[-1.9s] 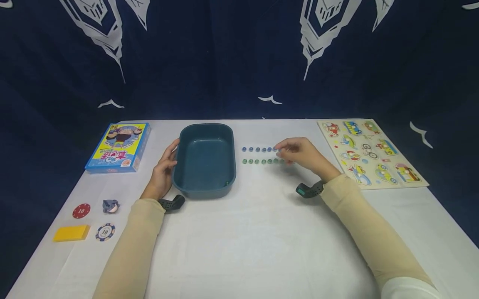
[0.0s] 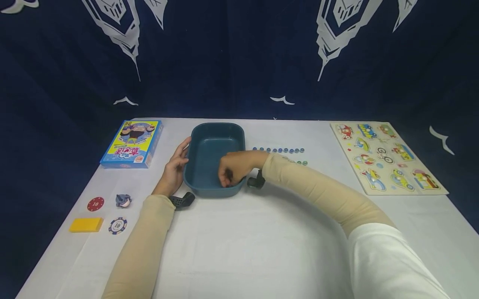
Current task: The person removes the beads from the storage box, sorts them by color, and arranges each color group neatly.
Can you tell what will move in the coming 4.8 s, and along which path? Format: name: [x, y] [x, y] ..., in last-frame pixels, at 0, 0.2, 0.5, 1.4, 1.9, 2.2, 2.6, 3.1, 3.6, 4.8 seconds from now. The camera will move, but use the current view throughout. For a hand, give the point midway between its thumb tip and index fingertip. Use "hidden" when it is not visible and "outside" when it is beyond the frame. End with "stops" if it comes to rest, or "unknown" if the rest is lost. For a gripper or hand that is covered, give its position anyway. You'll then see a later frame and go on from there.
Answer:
blue glass bead: hidden [226, 180] [233, 163] [310, 135] [310, 146] [308, 150] stops
right hand: [235, 185] [232, 179] [240, 164] [315, 134] [317, 146] [315, 150] [315, 149] [310, 134] [257, 145] [236, 185]

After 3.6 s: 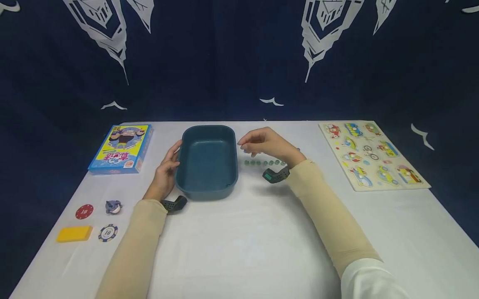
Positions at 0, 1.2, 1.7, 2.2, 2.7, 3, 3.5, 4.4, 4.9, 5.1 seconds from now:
blue glass bead: hidden hidden [215, 184] [241, 162] [290, 138] [304, 139] [305, 147] stops
right hand: [247, 147] [228, 187] [221, 182] [248, 162] [295, 139] [309, 140] [311, 148] [311, 147] [296, 136] [277, 141]

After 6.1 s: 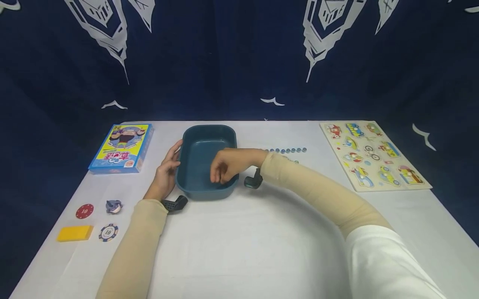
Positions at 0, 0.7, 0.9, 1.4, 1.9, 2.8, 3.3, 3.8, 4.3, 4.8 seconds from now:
blue glass bead: hidden hidden hidden [219, 179] [248, 150] [316, 140] [314, 147] stops
right hand: [224, 182] [231, 186] [231, 186] [225, 178] [255, 151] [320, 140] [319, 147] [317, 150] [318, 138] [265, 145]

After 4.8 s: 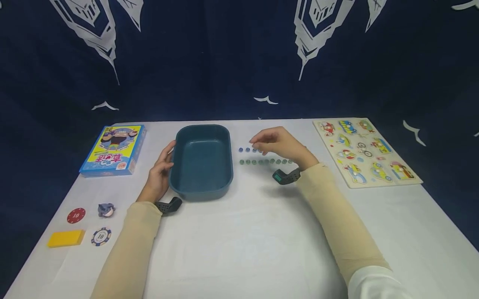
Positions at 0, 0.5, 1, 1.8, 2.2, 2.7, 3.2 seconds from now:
green glass bead: hidden hidden hidden [216, 174] [258, 153] [299, 154] [296, 160]
right hand: [258, 145] [221, 172] [226, 184] [224, 175] [265, 155] [304, 155] [303, 160]

